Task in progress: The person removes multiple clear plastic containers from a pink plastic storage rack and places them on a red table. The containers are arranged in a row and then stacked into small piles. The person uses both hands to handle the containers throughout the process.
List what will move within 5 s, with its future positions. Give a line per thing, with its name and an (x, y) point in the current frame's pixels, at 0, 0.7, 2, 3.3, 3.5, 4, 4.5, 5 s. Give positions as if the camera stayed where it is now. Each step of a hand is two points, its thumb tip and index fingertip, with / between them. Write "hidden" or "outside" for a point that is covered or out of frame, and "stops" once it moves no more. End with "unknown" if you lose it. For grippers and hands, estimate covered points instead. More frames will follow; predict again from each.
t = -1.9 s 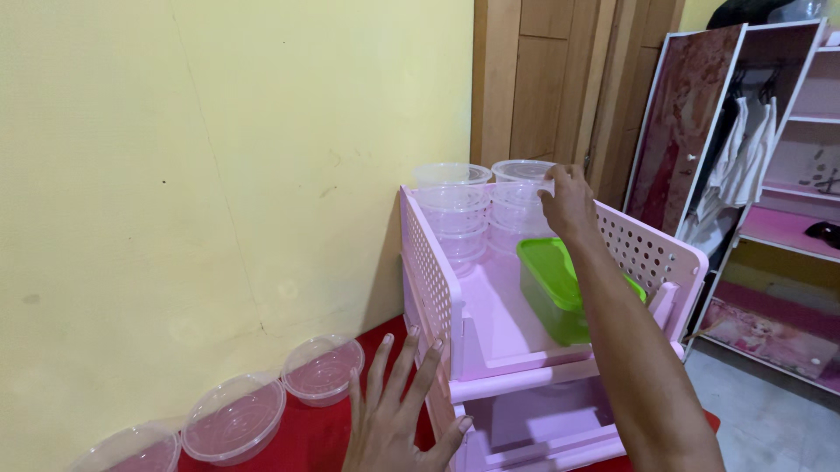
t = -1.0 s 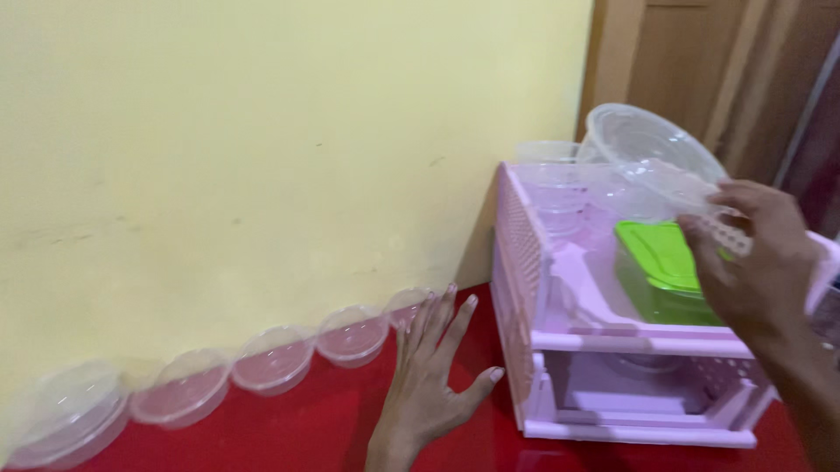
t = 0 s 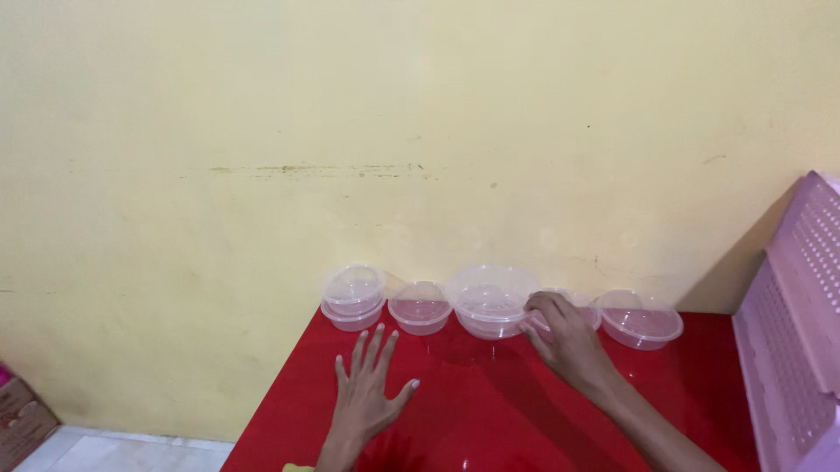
clear round lidded plastic container: (493, 296) (423, 296) stops
left hand: (416, 386)/(392, 333) (413, 392)/(388, 344) (478, 395)/(464, 329) outside outside outside outside outside
right hand: (523, 329)/(528, 309) (434, 310)/(439, 296) (716, 352)/(745, 312) outside outside outside outside outside

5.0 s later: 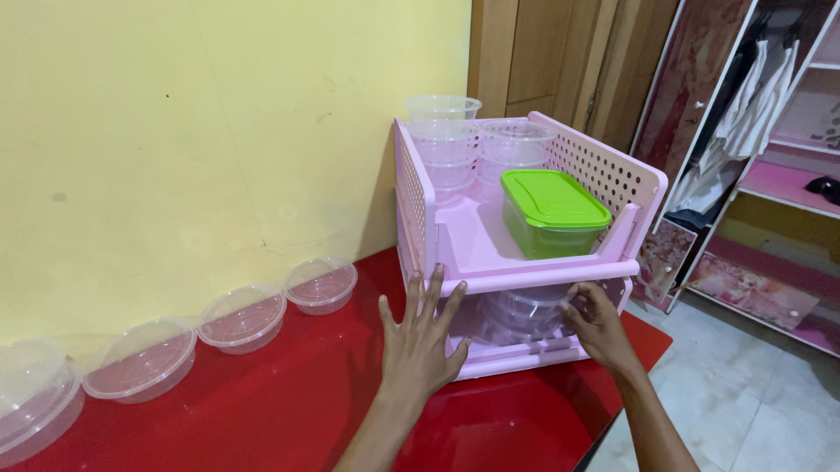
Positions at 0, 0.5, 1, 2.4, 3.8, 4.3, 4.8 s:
clear round lidded plastic container: (528, 307) (518, 324) (427, 399) (122, 352) (129, 351) stops
left hand: (465, 341)/(460, 282) (455, 370)/(444, 300) outside/(249, 400) outside (419, 467)/(391, 385) (487, 429)/(469, 366) (488, 429)/(469, 369)
right hand: (562, 307)/(568, 295) (570, 342)/(572, 322) (481, 424)/(479, 402) (121, 383)/(139, 355) (529, 350)/(543, 318) (533, 333)/(540, 300) (544, 330)/(548, 317)

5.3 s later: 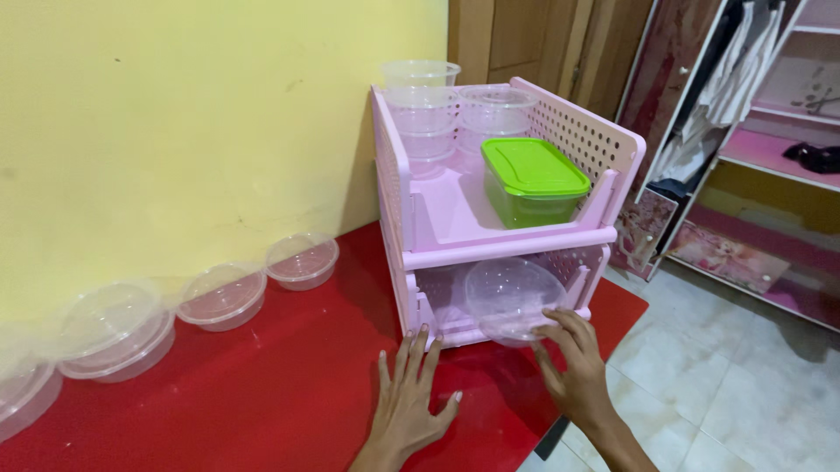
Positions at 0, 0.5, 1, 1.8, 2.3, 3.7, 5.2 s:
clear round lidded plastic container: (514, 300) (402, 346) (259, 326) (207, 283) stops
clear round lidded plastic container: hidden (497, 291) (497, 291) (497, 291) (497, 291) (498, 298) (448, 362)
left hand: (456, 396)/(434, 335) (328, 435)/(297, 368) outside/(112, 418) (170, 462)/(113, 416) (170, 467)/(121, 415) (464, 396)/(446, 333) (346, 421)/(321, 357)
right hand: (536, 347)/(540, 331) (432, 408)/(436, 390) (275, 368)/(268, 349) (205, 317)/(199, 304) (208, 331)/(201, 297) (511, 322)/(513, 299) (473, 421)/(473, 408)

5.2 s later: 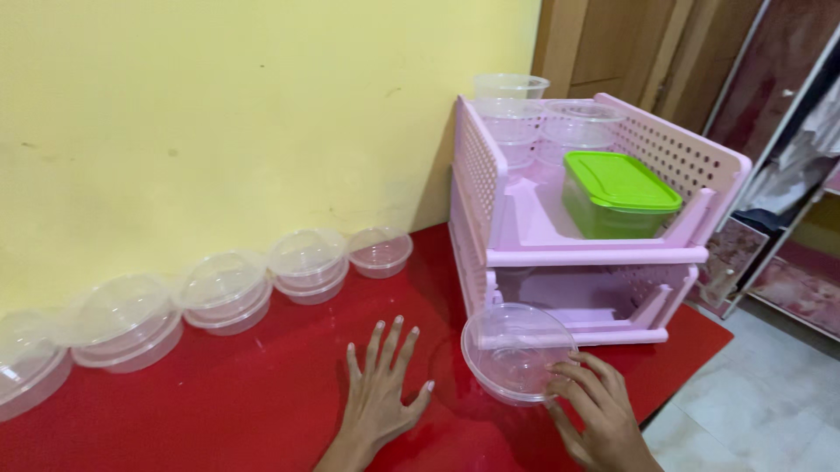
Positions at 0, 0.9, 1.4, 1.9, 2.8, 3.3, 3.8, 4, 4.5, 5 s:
clear round lidded plastic container: (518, 353) (377, 229) stops
clear round lidded plastic container: hidden hidden hidden hidden hidden hidden hidden hidden (578, 279) (563, 352)
left hand: (427, 387)/(411, 326) (339, 391)/(312, 335) (338, 394)/(313, 339) (340, 391)/(318, 335) (523, 384)/(504, 324) (520, 375)/(502, 321) (517, 380)/(503, 323) (520, 378)/(503, 322) (522, 381)/(506, 323) (537, 418)/(522, 352)
right hand: (549, 402)/(551, 389) (377, 253)/(377, 242) (372, 261)/(369, 242) (408, 327)/(409, 298) (536, 291)/(564, 257) (519, 262)/(529, 259) (533, 260)/(543, 258) (541, 262)/(559, 254) (576, 307)/(620, 286) (581, 403)/(635, 348)

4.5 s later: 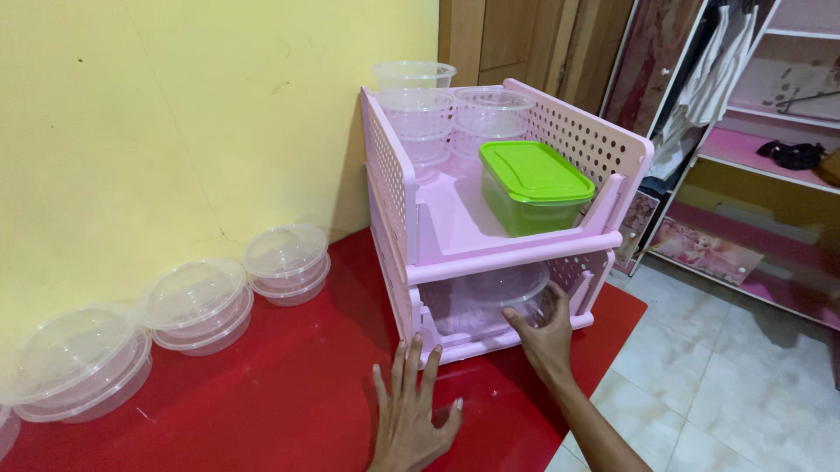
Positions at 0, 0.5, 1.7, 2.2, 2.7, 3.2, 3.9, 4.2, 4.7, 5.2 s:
clear round lidded plastic container: (500, 291) (489, 382) outside outside outside outside stops
left hand: (457, 405)/(433, 344) (476, 449)/(451, 382) outside outside outside (187, 456)/(122, 379) (385, 386)/(359, 313) (384, 386)/(359, 313) (382, 386)/(357, 317) (380, 385)/(355, 319)
right hand: (503, 313)/(542, 283) (517, 427)/(563, 351) outside/(183, 451) outside/(193, 442) outside/(198, 450) (313, 387)/(318, 363) (447, 289)/(475, 253) (432, 259)/(454, 247) (435, 243)/(450, 227) (433, 235)/(444, 226)

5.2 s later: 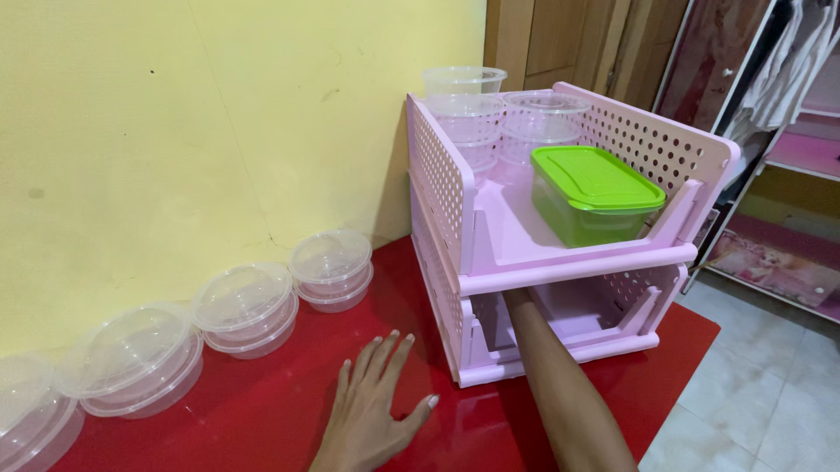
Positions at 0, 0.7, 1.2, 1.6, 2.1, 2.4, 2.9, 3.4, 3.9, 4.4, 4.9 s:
clear round lidded plastic container: hidden hidden (541, 330) (473, 412) (241, 436) outside outside outside outside outside hidden
left hand: (431, 401)/(405, 331) (429, 401)/(406, 331) (451, 421)/(431, 339) outside/(471, 441) outside outside outside outside outside outside/(217, 424) outside/(428, 402)
right hand: (479, 245)/(490, 236) (496, 286)/(507, 266) (558, 393)/(567, 355) outside/(513, 453) outside/(346, 419) (331, 453)/(311, 401) (317, 423)/(311, 396) (328, 416)/(312, 408) (333, 466)/(320, 422) (427, 434)/(424, 396) (518, 351)/(521, 309)

